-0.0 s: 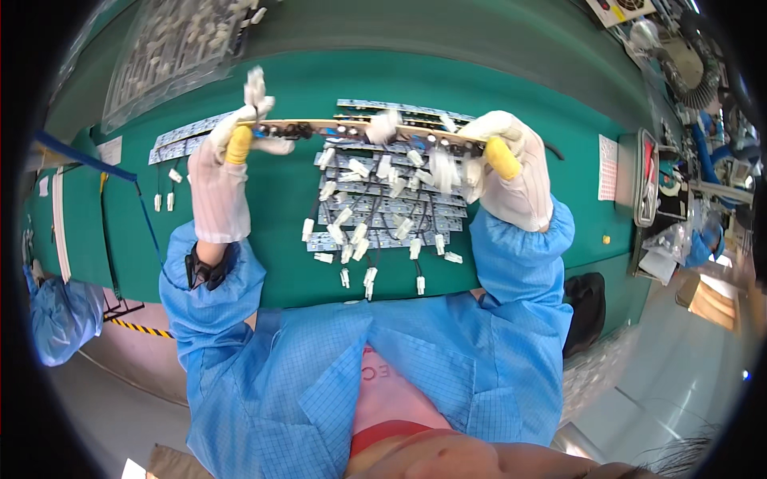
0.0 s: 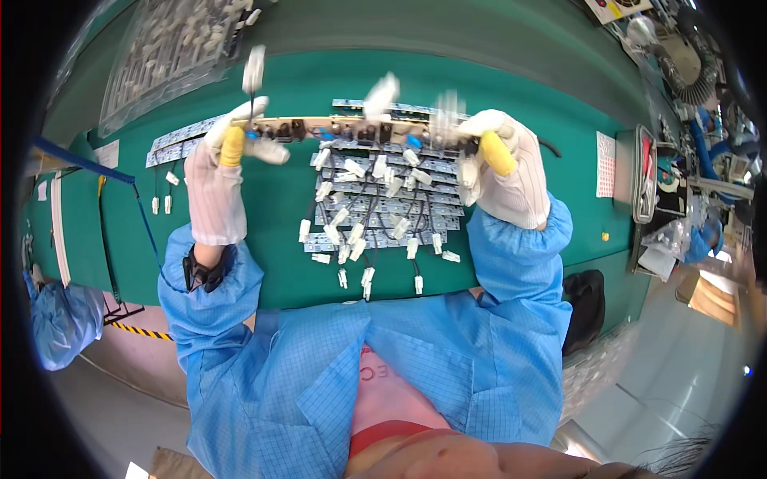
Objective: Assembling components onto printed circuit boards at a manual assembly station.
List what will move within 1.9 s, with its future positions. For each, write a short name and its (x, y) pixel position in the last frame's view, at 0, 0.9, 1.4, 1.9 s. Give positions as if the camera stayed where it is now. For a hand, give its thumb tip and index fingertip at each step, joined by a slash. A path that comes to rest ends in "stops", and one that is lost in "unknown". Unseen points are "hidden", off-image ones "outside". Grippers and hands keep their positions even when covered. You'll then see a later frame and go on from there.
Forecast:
long narrow circuit board with white wired connectors: (360, 129) (194, 116) (201, 139) (176, 172)
long narrow circuit board with white wired connectors: (405, 108) (405, 108) (408, 108) (411, 69)
left hand: (239, 127)/(261, 107) (156, 116)/(160, 105) (194, 161)/(206, 139) (251, 151)/(334, 138)
right hand: (496, 139)/(465, 133) (471, 121)/(465, 84) (486, 113)/(477, 89) (491, 112)/(485, 104)

